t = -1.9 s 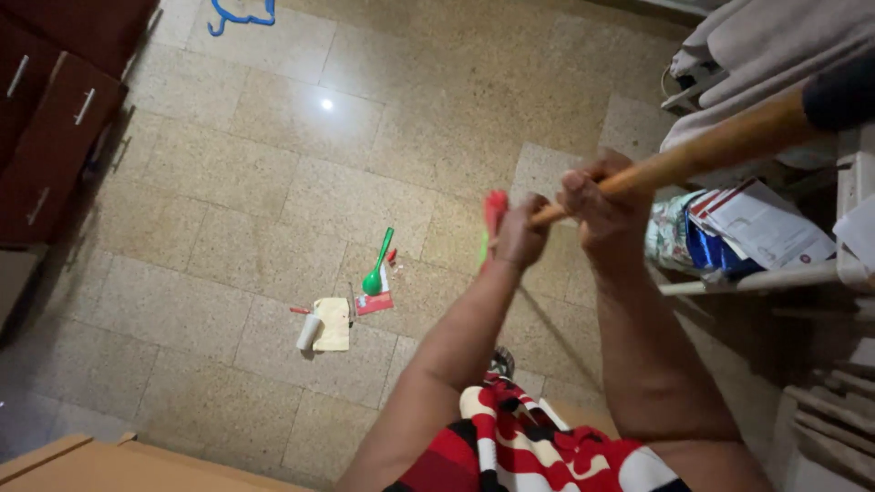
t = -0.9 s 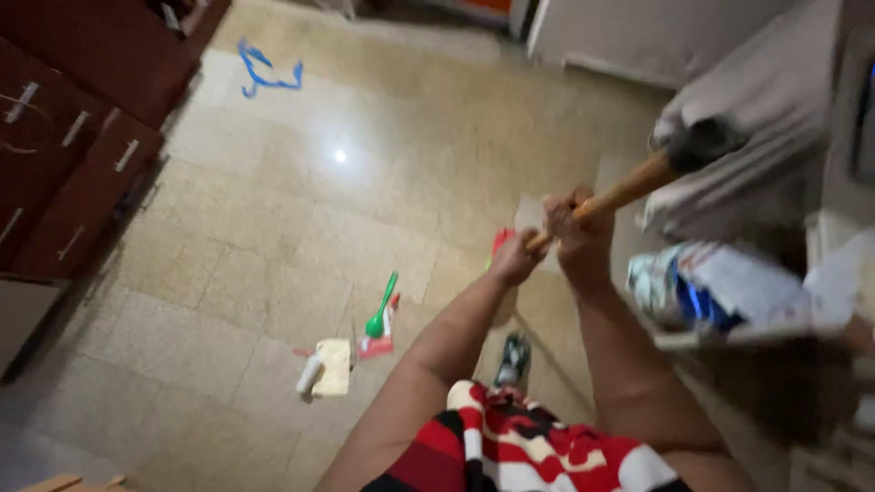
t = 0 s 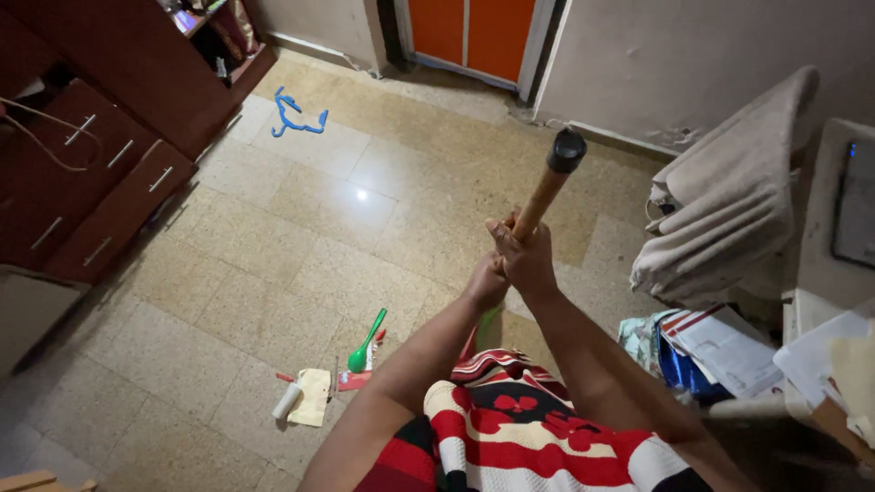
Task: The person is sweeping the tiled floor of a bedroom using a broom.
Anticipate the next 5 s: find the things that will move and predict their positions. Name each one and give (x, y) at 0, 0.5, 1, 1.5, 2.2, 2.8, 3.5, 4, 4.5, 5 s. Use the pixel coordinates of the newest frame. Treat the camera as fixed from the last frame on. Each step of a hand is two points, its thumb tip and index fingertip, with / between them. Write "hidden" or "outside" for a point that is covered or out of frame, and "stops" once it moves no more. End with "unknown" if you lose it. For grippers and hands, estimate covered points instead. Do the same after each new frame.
wooden-handled broom with red head: (526, 224) (515, 234) (525, 235) (566, 249) (504, 231) (521, 221) (559, 220) (477, 206) (532, 201) (520, 188)
left hand: (520, 267)/(528, 262) (517, 255)/(516, 246) (520, 264)/(518, 256) (539, 279)/(539, 274) (480, 243)/(480, 240) (509, 244)/(514, 228) (535, 250)/(538, 242) (463, 222)/(467, 216) (521, 242)/(520, 239) (492, 210)/(492, 206)
right hand: (490, 223)/(506, 240) (482, 239)/(490, 252) (486, 230)/(500, 245) (527, 232)/(532, 247) (467, 213)/(471, 223) (482, 205)/(489, 216) (522, 208)/(528, 220) (436, 195)/(446, 207) (495, 187)/(503, 206) (486, 174)/(497, 184)

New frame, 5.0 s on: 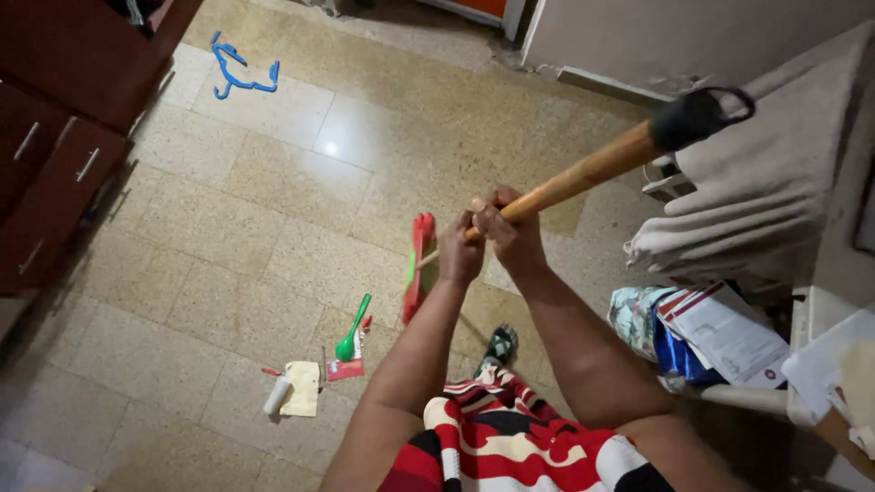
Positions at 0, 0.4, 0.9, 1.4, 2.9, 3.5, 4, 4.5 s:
wooden-handled broom with red head: (520, 209) (611, 189) (537, 169) (633, 156) (565, 136) (603, 115) (532, 98) (589, 93)
left hand: (485, 225)/(484, 219) (575, 227)/(574, 217) (502, 188)/(505, 172) (596, 203)/(590, 194) (531, 171)/(532, 155) (577, 166)/(571, 156) (499, 123)/(501, 113) (561, 136)/(559, 121)
right hand: (480, 206)/(493, 218) (572, 180)/(587, 201) (504, 159)/(513, 174) (600, 149)/(610, 162) (535, 115)/(546, 127) (567, 91)/(575, 106) (491, 79)/(507, 93) (552, 69)/(563, 85)

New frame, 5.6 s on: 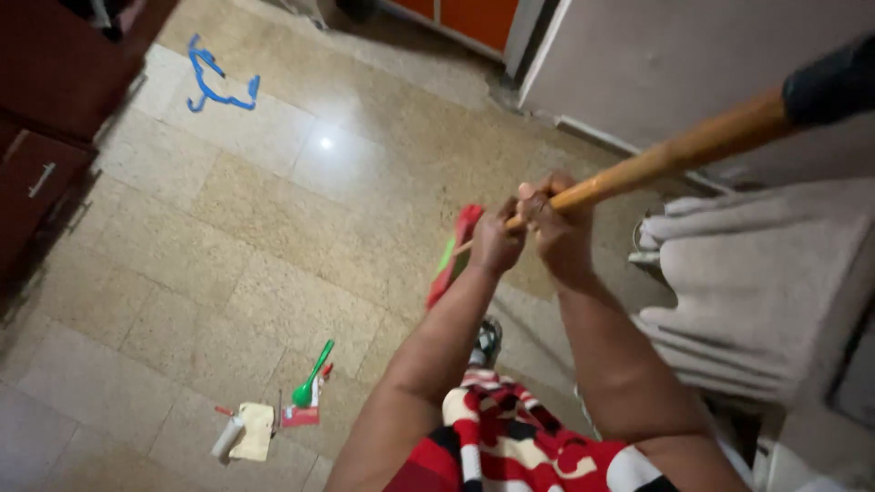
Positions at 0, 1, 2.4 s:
wooden-handled broom with red head: (566, 201) (557, 172) (624, 139)
left hand: (524, 220)/(520, 202) (521, 198)/(518, 177) (551, 158)/(544, 156)
right hand: (526, 192)/(539, 209) (520, 162)/(531, 175) (588, 110)/(595, 130)

